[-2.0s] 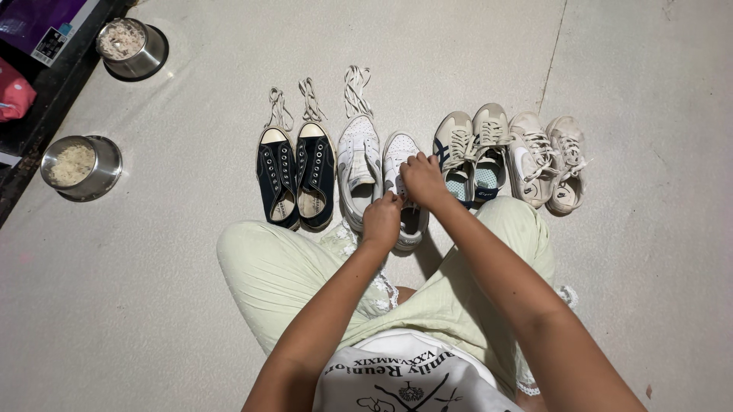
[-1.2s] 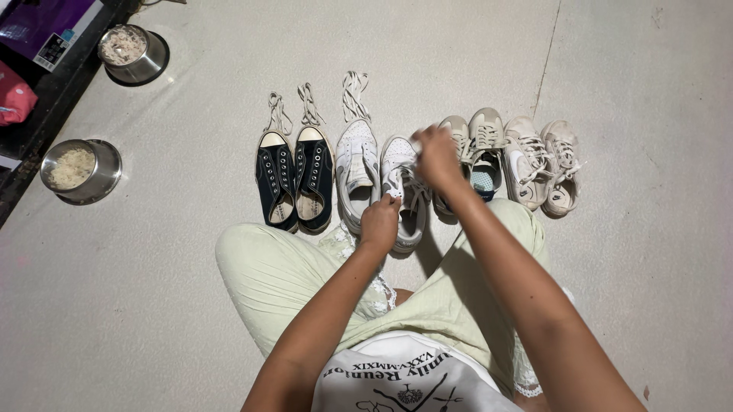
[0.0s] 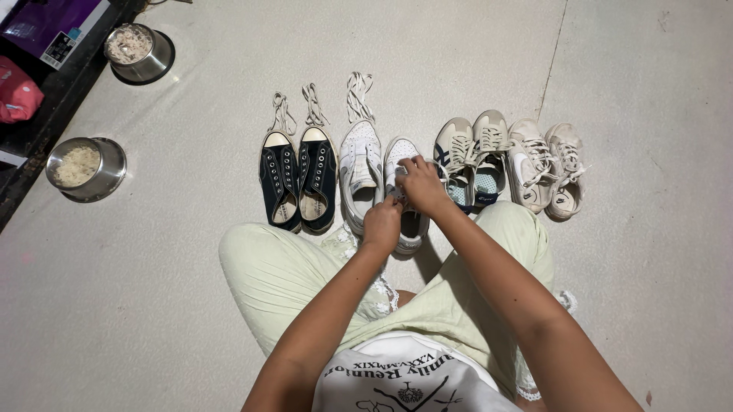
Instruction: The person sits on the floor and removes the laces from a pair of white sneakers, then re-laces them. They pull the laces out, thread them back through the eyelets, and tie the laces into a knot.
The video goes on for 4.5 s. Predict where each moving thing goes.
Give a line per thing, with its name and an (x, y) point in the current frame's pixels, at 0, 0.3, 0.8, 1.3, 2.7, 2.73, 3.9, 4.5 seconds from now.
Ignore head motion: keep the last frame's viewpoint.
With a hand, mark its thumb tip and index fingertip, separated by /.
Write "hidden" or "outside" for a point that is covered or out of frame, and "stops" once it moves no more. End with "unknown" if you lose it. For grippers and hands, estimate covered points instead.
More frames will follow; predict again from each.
white shoelace: (403, 180) (405, 183) (413, 181) (412, 184) (414, 184) (414, 184) (408, 185) (407, 204)
left hand: (392, 215)/(397, 211) (394, 214)/(400, 204) (396, 212)/(402, 204) (396, 210)/(397, 196) (408, 199)/(408, 184) (407, 198)/(407, 184) (388, 191)/(395, 189) (412, 186)/(411, 187)
right hand: (406, 189)/(399, 183) (407, 185)/(403, 179) (427, 167)/(422, 164) (431, 197)/(434, 198) (431, 186)/(428, 184) (429, 185)/(427, 183) (422, 197)/(427, 187) (419, 210)/(424, 201)

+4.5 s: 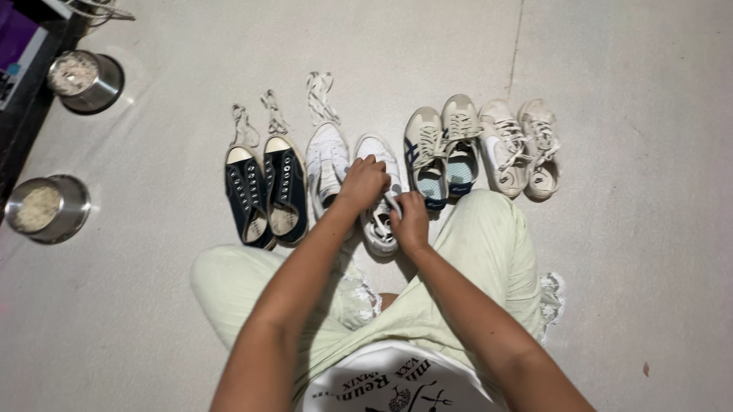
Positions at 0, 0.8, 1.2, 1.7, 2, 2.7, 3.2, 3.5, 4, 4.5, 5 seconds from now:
white shoelace: (381, 206) (377, 191) (376, 203) (378, 192) (380, 210) (373, 183) (377, 209) (370, 178) (382, 207) (373, 179) (349, 164)
left hand: (384, 187)/(383, 188) (379, 177)/(378, 170) (384, 182)/(387, 180) (375, 175)/(375, 171) (386, 191)/(388, 187) (356, 169)/(358, 157) (383, 187)/(384, 179) (349, 141)/(352, 140) (386, 188)/(386, 185) (370, 152)/(369, 144) (383, 189)/(388, 184)

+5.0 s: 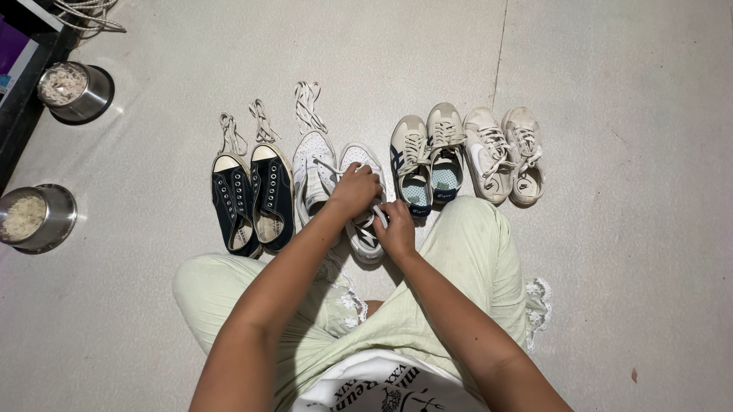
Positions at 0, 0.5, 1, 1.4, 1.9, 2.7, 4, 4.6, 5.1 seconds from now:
white shoelace: (337, 173) (357, 184) (331, 174) (330, 175) (335, 178) (360, 195) (365, 204) (370, 215) (369, 219)
left hand: (371, 197)/(376, 192) (346, 162)/(348, 164) (370, 193)/(373, 191) (369, 190)/(369, 190) (374, 197)/(372, 195) (360, 181)/(348, 176) (354, 207)/(349, 199) (365, 224)/(355, 209) (360, 222)/(354, 207)
right hand: (377, 218)/(381, 209) (377, 217)/(381, 208) (377, 217)/(381, 209) (377, 218)/(381, 209) (376, 223)/(377, 210) (376, 221)/(378, 209) (389, 181)/(377, 178) (365, 188)/(361, 184) (370, 187)/(352, 183)

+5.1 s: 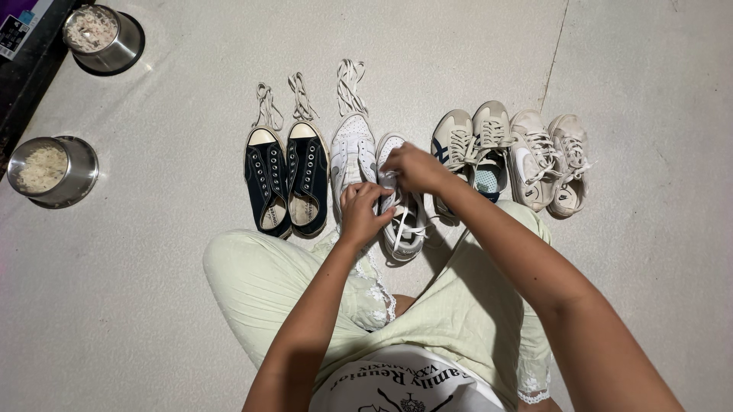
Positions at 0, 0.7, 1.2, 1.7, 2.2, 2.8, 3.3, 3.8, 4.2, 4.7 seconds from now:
white shoelace: (401, 208) (405, 192) (408, 190) (403, 190) (385, 174) (404, 175) (375, 169) (398, 175) (391, 172) (381, 174)
left hand: (394, 210)/(390, 195) (379, 203)/(381, 184) (393, 190)/(397, 186) (390, 186)/(387, 187) (360, 170)/(357, 161) (398, 182)/(396, 180) (331, 134)/(329, 138) (393, 180)/(394, 175) (362, 148)/(366, 148) (338, 125)/(334, 127)
right hand: (405, 177)/(387, 171) (420, 193)/(429, 187) (418, 187)/(427, 183) (417, 196)/(408, 180) (416, 195)/(410, 183) (416, 194)/(408, 180) stops

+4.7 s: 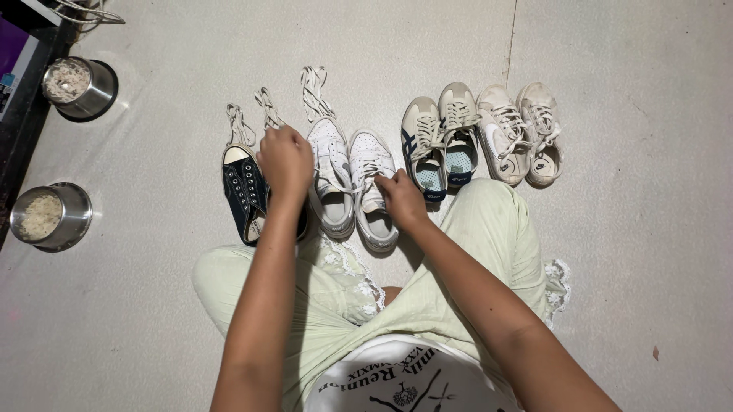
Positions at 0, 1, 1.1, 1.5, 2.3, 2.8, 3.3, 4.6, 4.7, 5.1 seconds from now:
white shoelace: (349, 177) (379, 176) (385, 175) (374, 176) (397, 171) (368, 173) (385, 172) (377, 177) (378, 181) (381, 194)
left hand: (299, 136)/(295, 138) (359, 198)/(349, 199) (358, 197)/(348, 199) (360, 197)/(350, 199) (361, 197)/(349, 200) (359, 196)/(347, 200) (361, 196)/(348, 201) (384, 206)/(378, 207) (387, 211)/(380, 216) (374, 221)/(387, 217)
right hand: (390, 194)/(377, 181) (411, 162)/(409, 164) (421, 155)/(417, 158) (389, 180)/(386, 171) (450, 144)/(454, 135) (382, 186)/(383, 180) (419, 149)/(420, 147) (391, 241)/(394, 240) (396, 227)/(396, 225) (377, 179)/(366, 170)

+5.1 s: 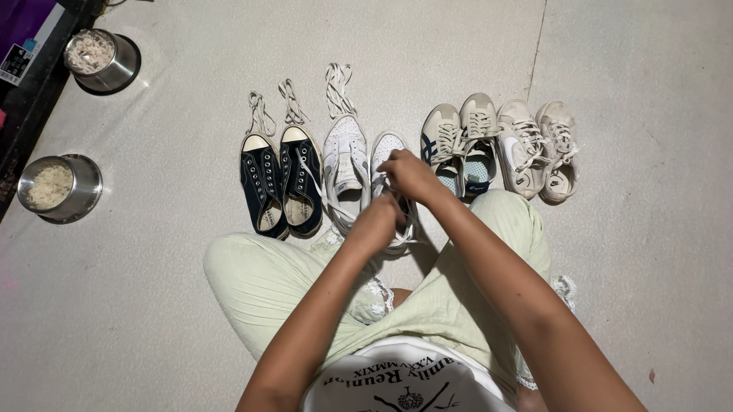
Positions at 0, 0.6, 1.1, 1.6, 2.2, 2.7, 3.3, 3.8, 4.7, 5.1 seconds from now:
white shoelace: (395, 195) (395, 196) (394, 201) (398, 177) (392, 196) (400, 174) (395, 189) (401, 180) (402, 175) (395, 202)
left hand: (386, 220)/(400, 217) (388, 206)/(387, 195) (388, 208)/(388, 200) (387, 209)/(391, 195) (387, 209)/(388, 202) (386, 207)/(391, 195) (386, 208)/(392, 196) (386, 208)/(393, 195) (384, 207)/(393, 195) (383, 206)/(391, 200)
right hand: (393, 179)/(382, 170) (390, 164)/(391, 161) (391, 183)/(384, 179) (411, 144)/(412, 143) (394, 186)/(390, 180) (439, 146)/(430, 134) (403, 175)/(400, 169) (420, 166)/(410, 153) (428, 150)/(428, 138) (396, 181)/(391, 174)

